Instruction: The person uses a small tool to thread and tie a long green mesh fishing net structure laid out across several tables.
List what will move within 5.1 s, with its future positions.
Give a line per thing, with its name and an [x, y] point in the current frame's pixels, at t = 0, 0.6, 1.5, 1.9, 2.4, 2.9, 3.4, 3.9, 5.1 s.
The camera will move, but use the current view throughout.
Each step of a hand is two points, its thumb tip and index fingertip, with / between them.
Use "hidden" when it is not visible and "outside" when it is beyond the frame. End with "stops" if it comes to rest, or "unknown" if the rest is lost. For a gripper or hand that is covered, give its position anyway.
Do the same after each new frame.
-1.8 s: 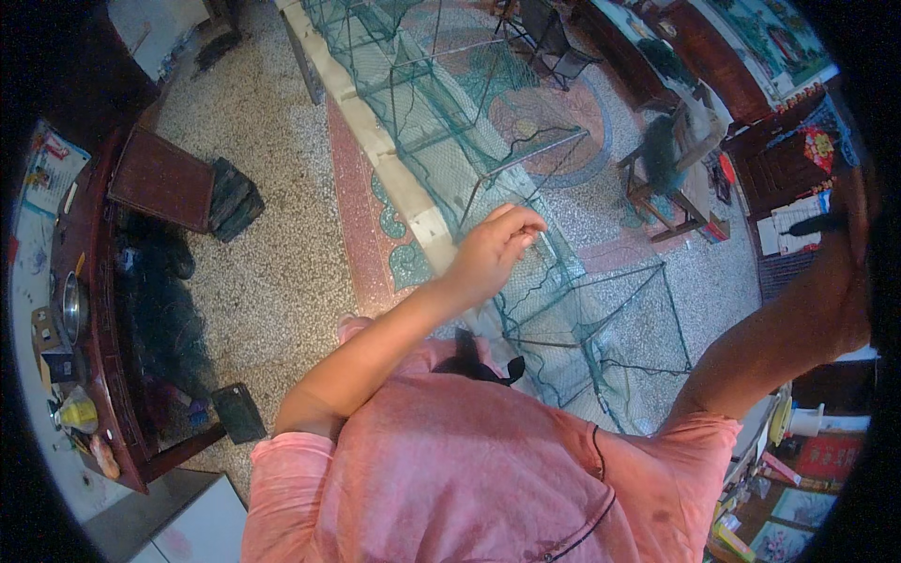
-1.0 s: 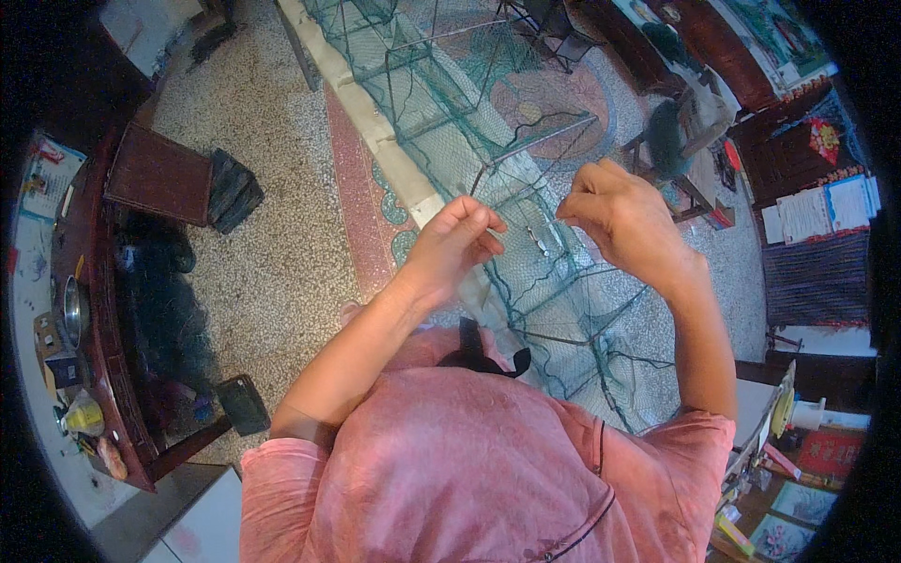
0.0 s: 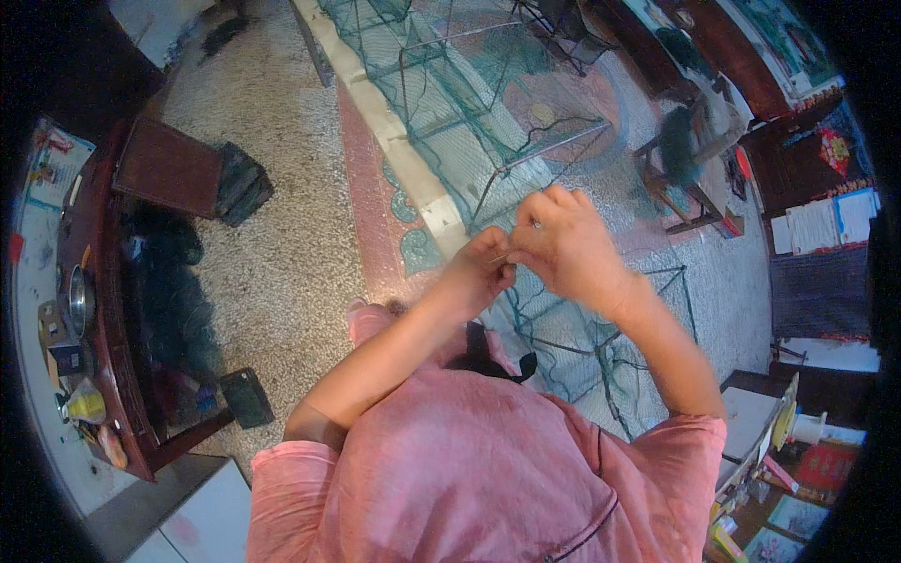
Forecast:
netting needle with dark twine: [532, 229] [638, 184] hidden hidden [539, 237] [494, 272] [609, 192] [732, 152] [526, 234]
left hand: [505, 245]/[510, 247] [540, 238]/[542, 236] [504, 215]/[509, 218] [499, 229]/[503, 239] [507, 243]/[505, 250] [526, 266]/[533, 238] [533, 244]/[541, 236] [537, 245]/[548, 238] [493, 236]/[497, 239]
right hand: [524, 261]/[519, 248] [711, 103]/[685, 96] [721, 129]/[704, 91] [591, 230]/[588, 224] [548, 245]/[547, 238] [482, 275]/[477, 261] [669, 95]/[640, 92] unknown

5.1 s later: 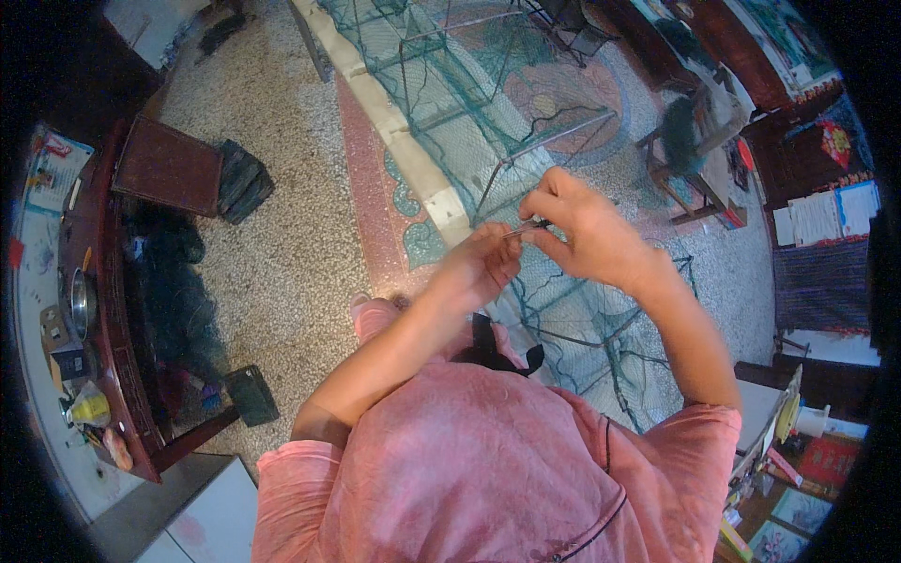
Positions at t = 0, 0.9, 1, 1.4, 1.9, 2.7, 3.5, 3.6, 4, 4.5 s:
netting needle with dark twine: [535, 225] [638, 205] [684, 193] [707, 167] [562, 185] hidden [626, 211] [607, 249] [577, 285] [515, 224]
left hand: [500, 227]/[504, 230] [545, 236]/[543, 235] [543, 226]/[541, 232] [521, 196]/[525, 212] [487, 181]/[495, 196] [477, 212]/[479, 210] [483, 175]/[490, 178] [476, 178]/[483, 179] [440, 175]/[454, 182] [475, 141]/[484, 145]
right hand: [546, 233]/[542, 220] [685, 110]/[658, 115] [740, 101]/[712, 100] [754, 96]/[731, 88] [579, 189]/[574, 183] [469, 231]/[461, 216] [636, 228]/[639, 228] [625, 257]/[623, 260] [575, 306]/[577, 304] [512, 244]/[521, 233]

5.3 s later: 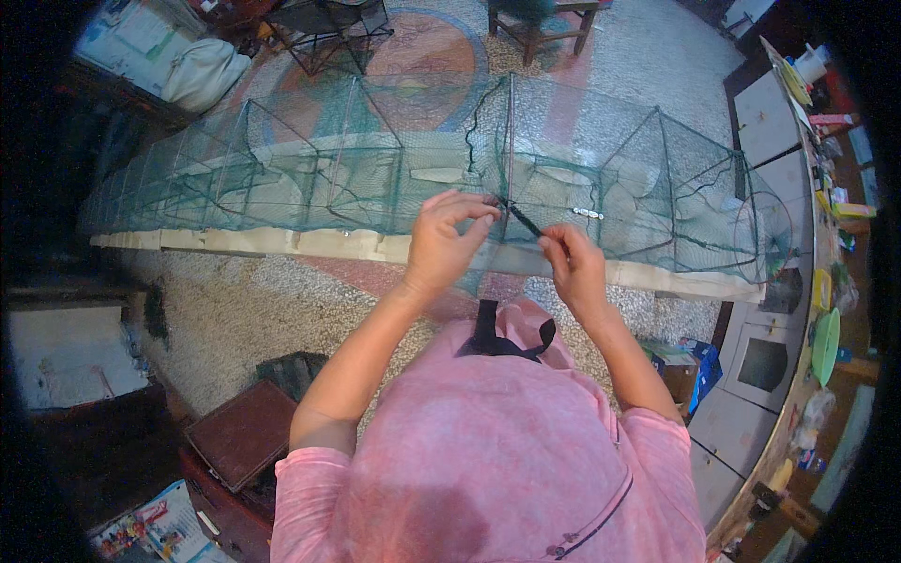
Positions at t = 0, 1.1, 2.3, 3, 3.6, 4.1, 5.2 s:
netting needle with dark twine: [525, 221] [845, 337] [422, 90] [367, 189] [330, 216] hidden [374, 240]
long green mesh fishing net trap: [465, 172] [465, 172] [375, 187] [368, 189] [372, 172] stops
left hand: [487, 220]/[492, 215] [499, 215]/[498, 199] [324, 238]/[327, 247] [317, 222]/[324, 232] [313, 226]/[321, 232] [326, 212]/[326, 197] [313, 178]/[321, 189]

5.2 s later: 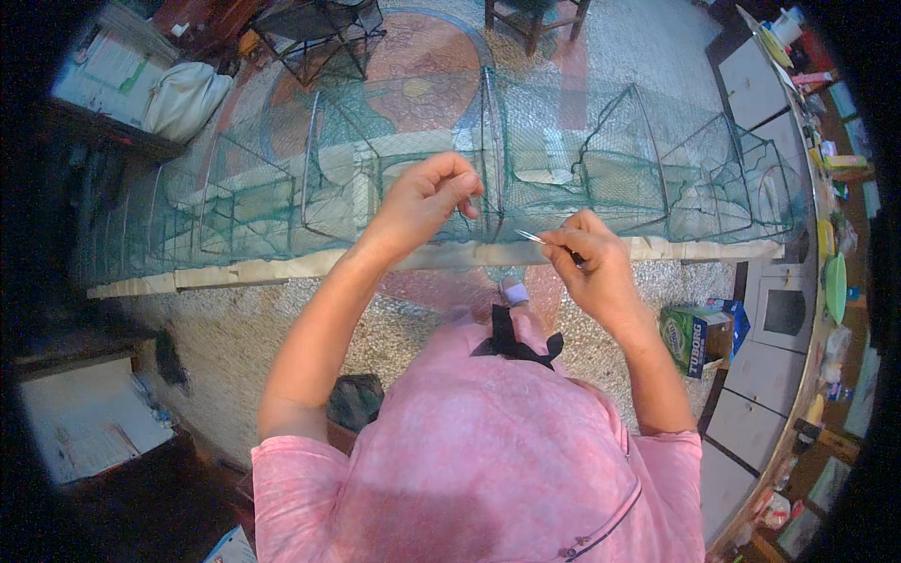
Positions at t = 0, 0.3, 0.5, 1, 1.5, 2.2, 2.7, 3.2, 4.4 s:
netting needle with dark twine: [555, 245] [545, 241] [520, 224] [487, 192] [748, 227] [709, 113] [553, 170] [525, 166] [535, 203]
left hand: [475, 178]/[477, 191] [484, 191]/[479, 200] [483, 193]/[479, 200] [448, 174]/[453, 180] [480, 208]/[477, 198] [468, 215]/[468, 224] [471, 191]/[466, 187] [496, 190]/[480, 176] [476, 213]/[465, 213]
right hand: [556, 250]/[550, 238] [528, 238]/[530, 228] [515, 231]/[514, 219] [478, 197]/[483, 186] [828, 178]/[801, 157] [691, 103]/[690, 107] [507, 137]/[494, 144] [529, 170]/[530, 158] [534, 206]/[526, 198]

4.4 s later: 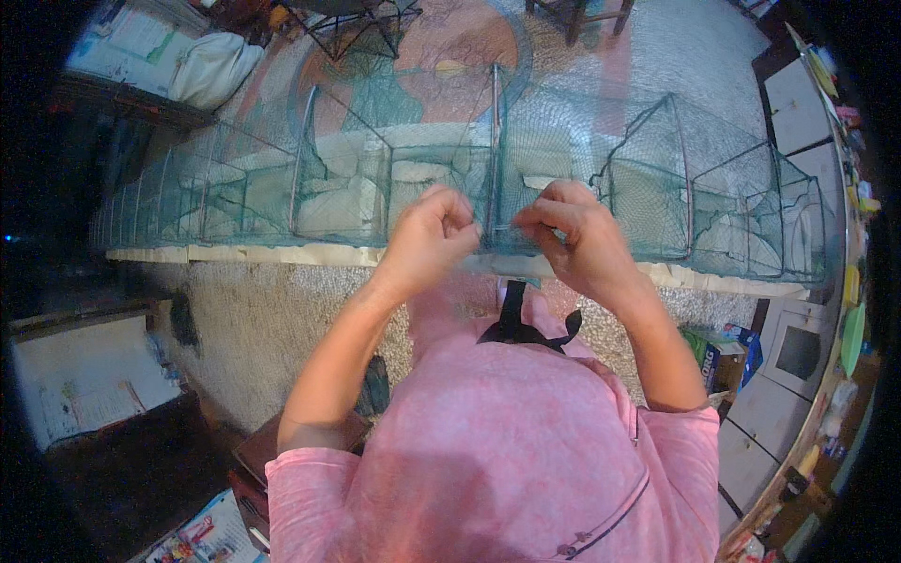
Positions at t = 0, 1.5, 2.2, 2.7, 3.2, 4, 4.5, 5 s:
netting needle with dark twine: [539, 229] [599, 216] [496, 219] [509, 143] [835, 129] [514, 197] [518, 130] hidden
left hand: [474, 231]/[462, 231] [438, 183]/[443, 200] [429, 188]/[434, 205] [452, 185]/[457, 198] [477, 199]/[478, 202] [438, 168]/[442, 188] [459, 175]/[462, 188] [476, 181]/[478, 188]
right hand: [539, 232]/[530, 223] [584, 206]/[580, 196] [489, 229]/[494, 212] [489, 128]/[489, 117] unknown

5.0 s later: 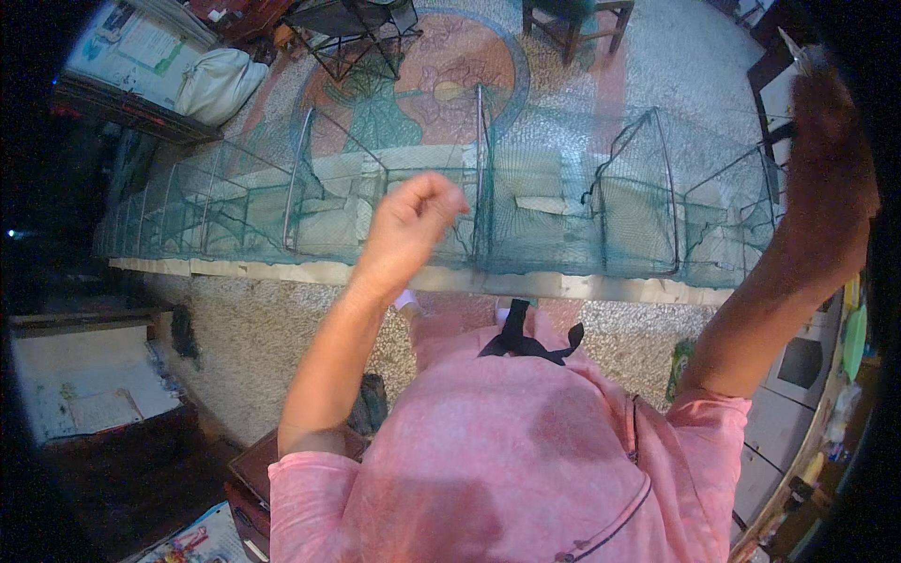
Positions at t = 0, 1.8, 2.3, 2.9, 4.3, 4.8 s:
netting needle with dark twine: hidden [764, 97] [545, 187] [478, 187] [520, 175] [482, 173]
left hand: [456, 201]/[459, 208] [470, 191]/[470, 194] [434, 155]/[438, 171] [423, 160]/[429, 175] [444, 151]/[444, 166] [423, 150]/[427, 162]

